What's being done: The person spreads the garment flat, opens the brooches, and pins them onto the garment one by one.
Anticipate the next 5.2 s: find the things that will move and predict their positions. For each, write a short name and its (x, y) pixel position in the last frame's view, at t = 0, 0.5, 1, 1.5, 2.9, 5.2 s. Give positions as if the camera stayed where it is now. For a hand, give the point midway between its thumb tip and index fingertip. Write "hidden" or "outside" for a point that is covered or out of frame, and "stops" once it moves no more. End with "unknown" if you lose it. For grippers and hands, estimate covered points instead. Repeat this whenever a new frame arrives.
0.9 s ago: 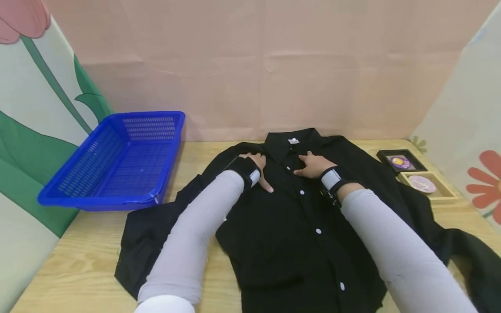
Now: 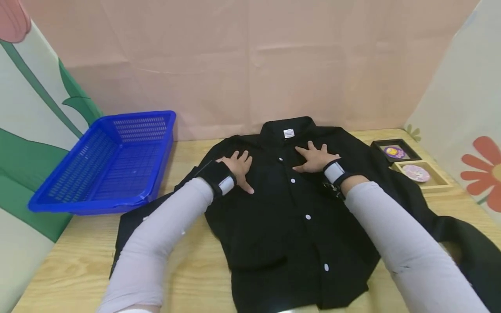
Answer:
black button-up shirt: (298, 207) (299, 209) (291, 220) stops
left hand: (268, 176) (257, 225) (244, 242) (281, 174) (275, 181) (276, 211)
right hand: (308, 157) (320, 197) (319, 208) (332, 184) (335, 188) unknown

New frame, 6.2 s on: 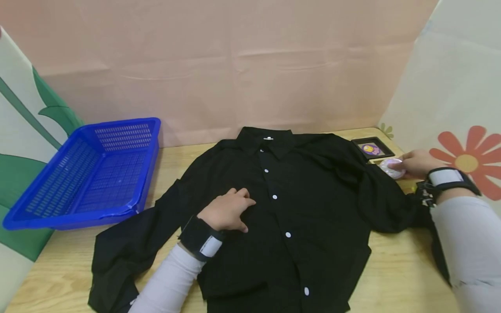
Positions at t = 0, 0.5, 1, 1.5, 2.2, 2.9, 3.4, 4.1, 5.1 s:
round pale pink brooch: hidden (398, 161) (380, 144) (360, 131) (305, 147) (281, 158) (273, 163) (268, 158) (264, 164)
left hand: (264, 217) (264, 217) (264, 217) (264, 217) (268, 209) (278, 164) (278, 166) (277, 162) (272, 159)

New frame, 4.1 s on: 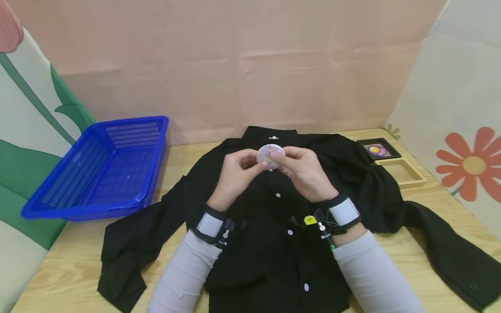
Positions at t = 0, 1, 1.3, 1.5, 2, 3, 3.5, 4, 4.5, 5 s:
round pale pink brooch: (271, 156) (266, 163) (266, 162) (265, 160) (265, 164) (268, 165) (266, 166) (268, 165) (267, 169) (269, 164)
left hand: (280, 161) (276, 158) (275, 158) (273, 159) (275, 160) (278, 165) (276, 166) (279, 169) (279, 173) (278, 164)
right hand: (284, 156) (281, 162) (280, 162) (278, 163) (279, 166) (284, 156) stops

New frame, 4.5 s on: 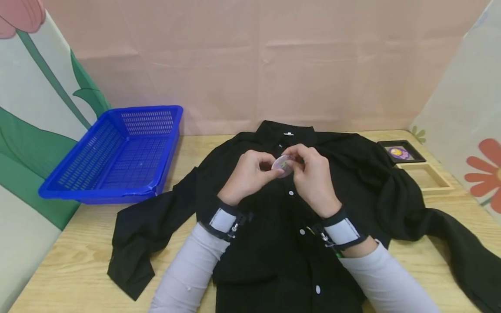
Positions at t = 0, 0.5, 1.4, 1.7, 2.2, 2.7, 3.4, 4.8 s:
round pale pink brooch: (283, 165) (284, 161) (283, 155) (282, 155) (281, 153) (283, 152) (282, 154) (257, 157)
left hand: (295, 170) (295, 161) (294, 155) (294, 155) (294, 152) (295, 152) (296, 155) (266, 155)
right hand: (302, 158) (303, 154) (302, 150) (302, 150) (300, 153) (301, 153) (300, 153) (282, 162)

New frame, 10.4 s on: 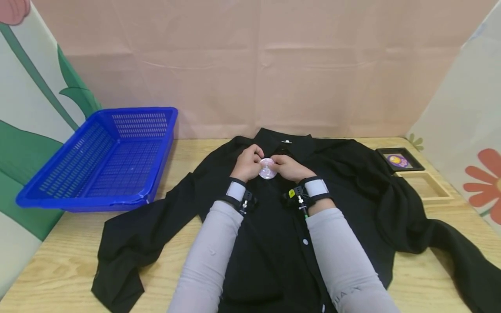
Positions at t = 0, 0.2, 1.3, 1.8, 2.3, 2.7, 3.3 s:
left hand: (276, 161) (276, 161) (272, 164) (264, 166) (252, 170) (253, 169) (270, 199)
right hand: (282, 167) (283, 167) (280, 165) (291, 161) (297, 168) stops

